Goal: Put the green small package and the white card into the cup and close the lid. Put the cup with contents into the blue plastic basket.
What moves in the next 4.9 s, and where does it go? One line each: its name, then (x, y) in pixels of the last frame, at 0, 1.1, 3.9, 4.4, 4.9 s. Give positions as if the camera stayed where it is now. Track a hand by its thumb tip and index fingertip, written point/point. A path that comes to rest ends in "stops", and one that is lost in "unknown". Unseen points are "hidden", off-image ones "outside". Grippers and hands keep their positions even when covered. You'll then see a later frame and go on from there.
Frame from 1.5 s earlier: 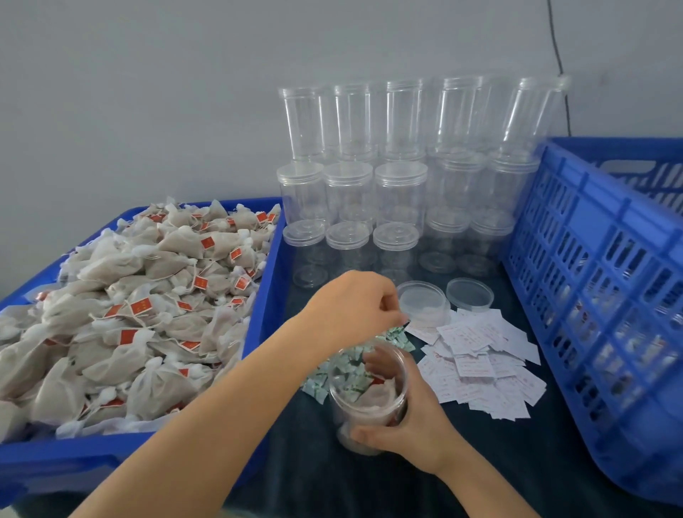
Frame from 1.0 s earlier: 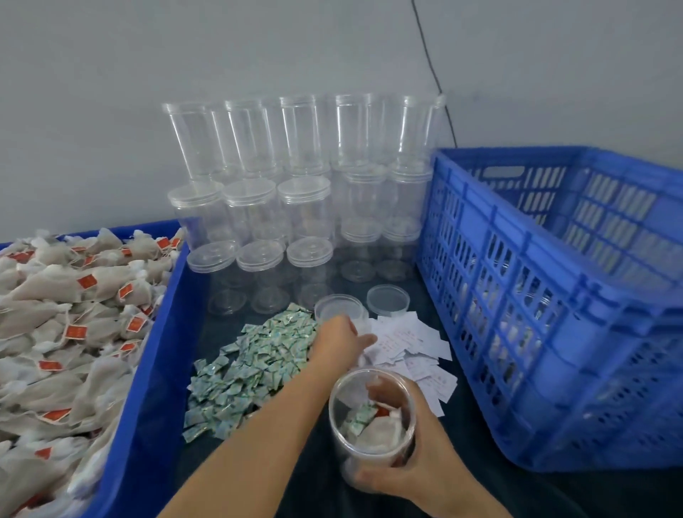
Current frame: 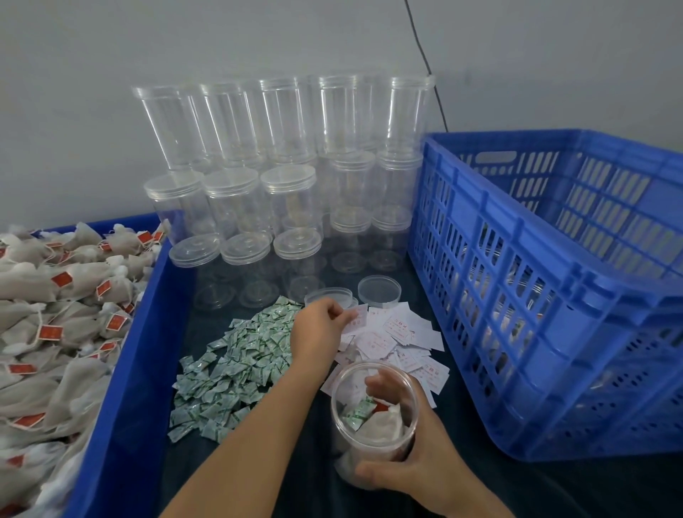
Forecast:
clear plastic jar: (372, 425) (373, 431) (495, 176) hidden hidden
white printed card: (354, 317) (363, 398) hidden hidden hidden
clear plastic lid: (330, 297) (330, 297) (486, 162) hidden hidden
left hand: (353, 308)/(341, 323) (365, 366)/(394, 378) (400, 299)/(391, 278) (389, 305)/(383, 286) (380, 302)/(374, 281)
right hand: (354, 470)/(361, 382) (357, 460)/(367, 373) (470, 190)/(482, 189) unknown

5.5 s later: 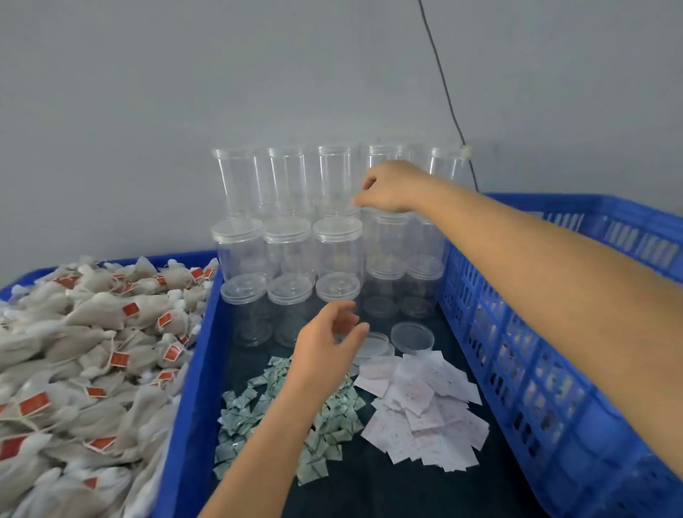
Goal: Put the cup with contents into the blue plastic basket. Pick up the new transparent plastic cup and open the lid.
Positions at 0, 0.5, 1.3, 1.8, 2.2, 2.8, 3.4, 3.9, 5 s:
clear plastic jar: (338, 251) (335, 251) (325, 371) (330, 378) (323, 404) (340, 399) (337, 411) (356, 494) (342, 379)
clear plastic lid: (338, 226) (330, 225) (336, 338) (349, 348) (347, 391) (362, 391) (368, 401) (393, 432) (413, 305)
left hand: (364, 322)/(358, 302) (324, 334)/(318, 317) (331, 420)/(311, 351) (329, 425)/(321, 350) (338, 448)/(324, 358) (325, 410)/(337, 361) (352, 455)/(338, 367) (363, 509)/(387, 432) (377, 416)/(325, 351)
right hand: (354, 201)/(369, 195) (310, 240)/(342, 210) (325, 336)/(333, 323) (342, 350)/(334, 352) (340, 432)/(321, 352) (341, 366)/(337, 368) (382, 444)/(340, 372) (430, 479)/(341, 413) (398, 310)/(417, 309)

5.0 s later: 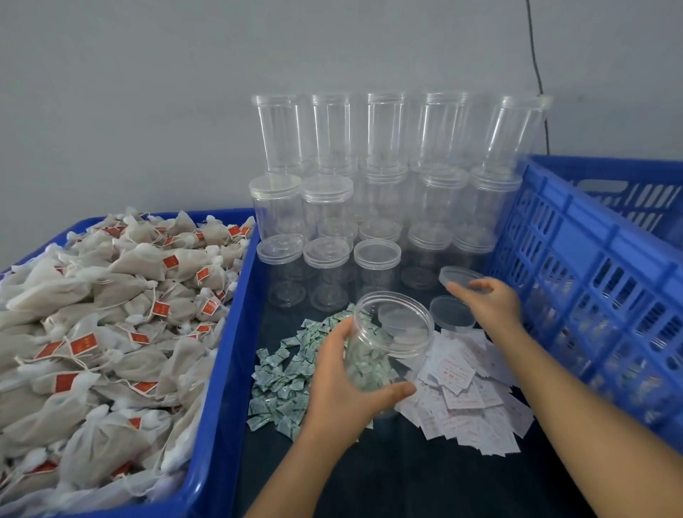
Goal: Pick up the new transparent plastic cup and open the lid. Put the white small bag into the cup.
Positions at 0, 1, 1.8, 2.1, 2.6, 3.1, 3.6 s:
clear plastic jar: (382, 350) (356, 347) (292, 428) (291, 442) (292, 443) (293, 441) (299, 442)
clear plastic lid: (461, 279) (454, 314) stops
white tea bag with red tag: hidden hidden hidden hidden (186, 343) (182, 319) (266, 370)
left hand: (420, 393)/(366, 320) (398, 377)/(344, 315) (186, 342)/(177, 313) (204, 342)/(173, 355) (191, 323)/(171, 329) (188, 293)/(168, 298) (276, 351)/(277, 347)
right hand: (443, 283)/(464, 284) (386, 357)/(392, 283) (275, 471)/(294, 362) (276, 493)/(295, 370) (275, 494)/(299, 378) (276, 488)/(301, 375) (279, 484)/(303, 389)

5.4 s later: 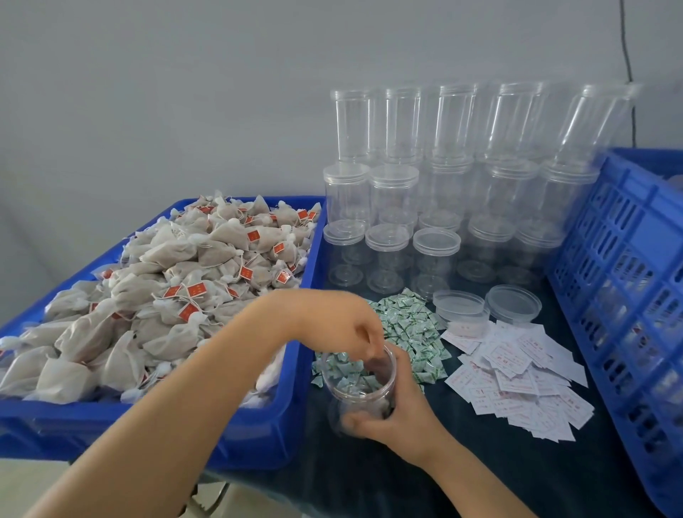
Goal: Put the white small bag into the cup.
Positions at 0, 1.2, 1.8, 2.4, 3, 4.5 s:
white tea bag with red tag: hidden (273, 328) (271, 291) (350, 331) (367, 371) (364, 406)
left hand: (372, 349)/(379, 356) (290, 321)/(287, 318) (285, 279)/(284, 273) (361, 318)/(373, 305) (367, 348)/(371, 345) (370, 386)/(370, 392)

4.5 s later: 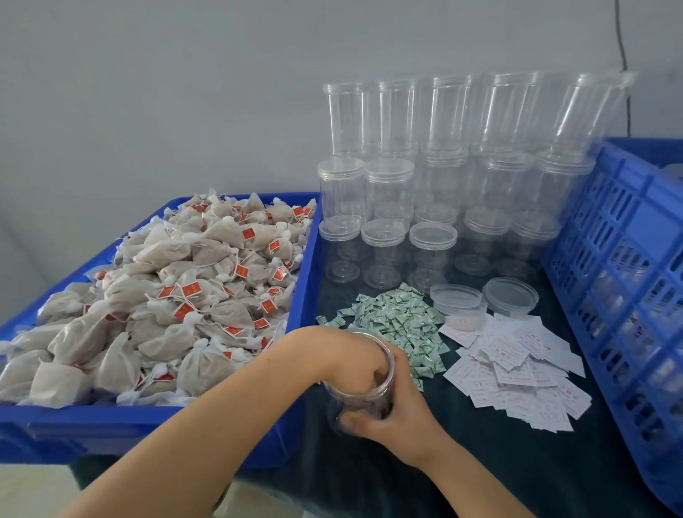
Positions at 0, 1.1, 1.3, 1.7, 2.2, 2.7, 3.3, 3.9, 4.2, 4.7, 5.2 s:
white tea bag with red tag: (363, 402) (360, 389) (359, 389) (358, 388) (359, 388) (359, 390) hidden hidden hidden hidden hidden
white tea bag with red tag: hidden hidden hidden (248, 287) (326, 277) (354, 338) (372, 377) (366, 398) (366, 400) (365, 403) (363, 396)
left hand: (368, 382)/(369, 388) (225, 306)/(230, 305) (221, 307)/(231, 305) (251, 274)/(242, 282) (329, 265)/(328, 274) (357, 330)/(359, 331) (371, 351)/(372, 354) (378, 373)/(371, 384) (374, 378)/(368, 388) (380, 382)/(384, 371) (370, 353)/(388, 367)

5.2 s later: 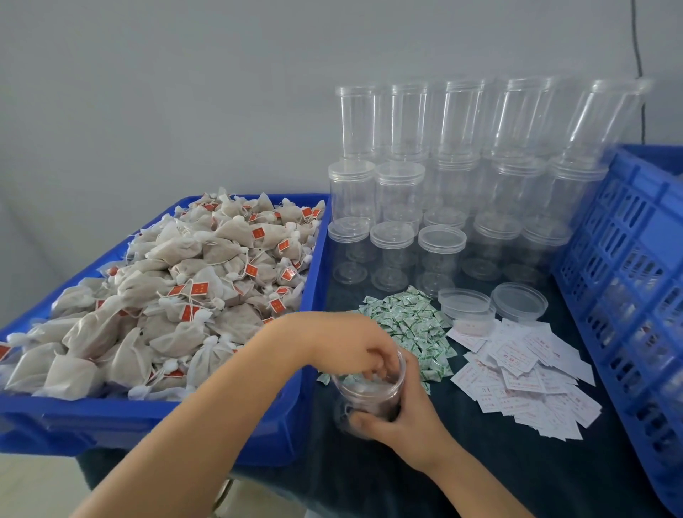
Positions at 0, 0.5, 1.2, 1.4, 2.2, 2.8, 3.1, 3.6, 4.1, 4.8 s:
white tea bag with red tag: hidden hidden hidden hidden hidden (273, 267) (307, 252) (373, 357) (378, 386) (374, 402)
left hand: (379, 355)/(396, 370) (292, 304)/(299, 285) (263, 324)/(270, 319) (262, 321)/(271, 321) (274, 311)/(278, 310) (269, 263)/(267, 261) (302, 250)/(304, 244) (369, 343)/(376, 342) (382, 366)/(379, 369) (376, 377)/(372, 378)

